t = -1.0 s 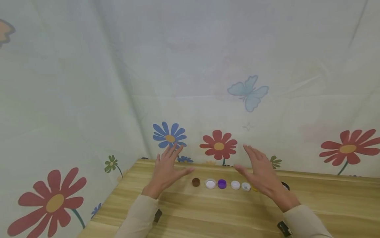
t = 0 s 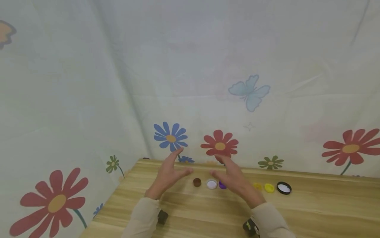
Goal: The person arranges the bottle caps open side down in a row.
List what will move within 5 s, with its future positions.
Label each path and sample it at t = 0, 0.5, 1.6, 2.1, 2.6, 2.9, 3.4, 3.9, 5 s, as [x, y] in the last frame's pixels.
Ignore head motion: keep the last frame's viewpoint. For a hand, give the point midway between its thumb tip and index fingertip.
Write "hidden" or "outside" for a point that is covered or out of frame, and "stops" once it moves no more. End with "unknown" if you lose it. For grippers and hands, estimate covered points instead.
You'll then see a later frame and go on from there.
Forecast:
brown bottle cap: [197, 182] [197, 182] [197, 182] [196, 181] [196, 179] [196, 178] [196, 176] [196, 174] [194, 185]
left hand: [185, 158] [188, 163] [191, 178] [191, 180] [191, 179] [192, 178] [192, 175] [192, 173] [190, 184]
right hand: [208, 162] [201, 168] [196, 177] [193, 181] [194, 176] [194, 176] [195, 175] [193, 171] [191, 185]

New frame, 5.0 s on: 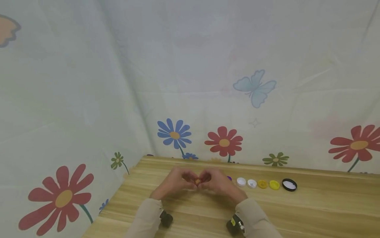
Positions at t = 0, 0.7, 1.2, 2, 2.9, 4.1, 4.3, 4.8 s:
brown bottle cap: [198, 182] [197, 187] stops
left hand: [194, 181] [193, 187] [192, 188] [197, 174] [211, 172] [210, 178] stops
right hand: [195, 182] [195, 187] [195, 188] [200, 174] [212, 171] [214, 179] [213, 179] [212, 176]

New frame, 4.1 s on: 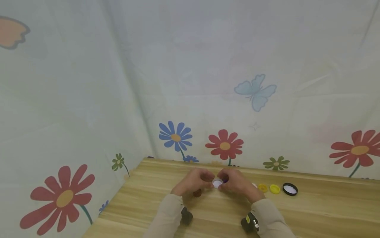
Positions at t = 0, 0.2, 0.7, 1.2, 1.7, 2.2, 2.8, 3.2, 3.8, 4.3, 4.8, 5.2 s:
translucent cap with white liner: [217, 184] [217, 184] [215, 180] [214, 178] [214, 177] [215, 175] [215, 176] [214, 176] [214, 177] [213, 181] [211, 187] [211, 190]
left hand: [210, 181] [210, 181] [209, 179] [209, 176] [209, 175] [209, 174] [209, 173] [210, 174] [210, 176] [208, 180] [207, 187] [206, 189]
right hand: [214, 182] [213, 182] [212, 179] [211, 176] [214, 176] [214, 175] [214, 173] [213, 173] [212, 176] [210, 180] [209, 186] [208, 189]

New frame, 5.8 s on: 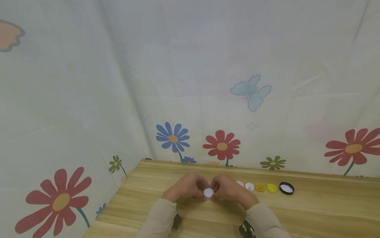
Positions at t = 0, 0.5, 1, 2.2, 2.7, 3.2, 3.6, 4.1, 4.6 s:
left hand: [204, 192] [207, 189] [216, 182] [216, 180] [217, 178] [217, 180] [218, 180] [218, 182] [216, 187]
right hand: [207, 191] [209, 188] [219, 180] [220, 179] [221, 180] [220, 178] [220, 179] [219, 182] [218, 188]

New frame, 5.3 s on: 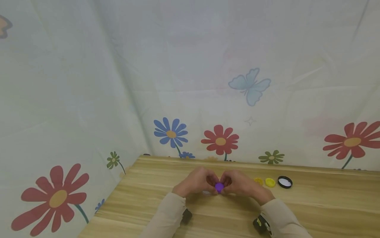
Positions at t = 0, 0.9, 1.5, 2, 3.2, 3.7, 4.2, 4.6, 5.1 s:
white cap with red print: hidden hidden [237, 180] [237, 180] [234, 180] [232, 175] [231, 175] [232, 176] [231, 181]
left hand: [214, 186] [214, 189] [220, 176] [228, 173] [227, 179] [224, 175] [225, 173] [226, 175] [226, 180]
right hand: [216, 187] [217, 189] [226, 178] [235, 176] [230, 178] [229, 175] [227, 172] [229, 174] [229, 181]

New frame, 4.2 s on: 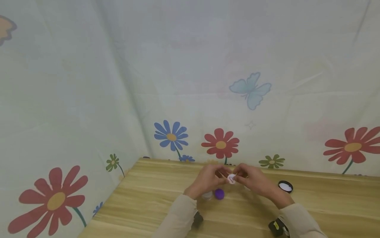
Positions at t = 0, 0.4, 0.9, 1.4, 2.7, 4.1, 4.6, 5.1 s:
white cap with red print: [232, 178] [232, 180] [232, 185] [231, 189] [232, 196] stops
left hand: [225, 176] [226, 178] [226, 184] [225, 189] [228, 190] [239, 185] [238, 184] [239, 181]
right hand: [227, 176] [229, 178] [229, 185] [228, 190] [230, 188] [242, 185] stops

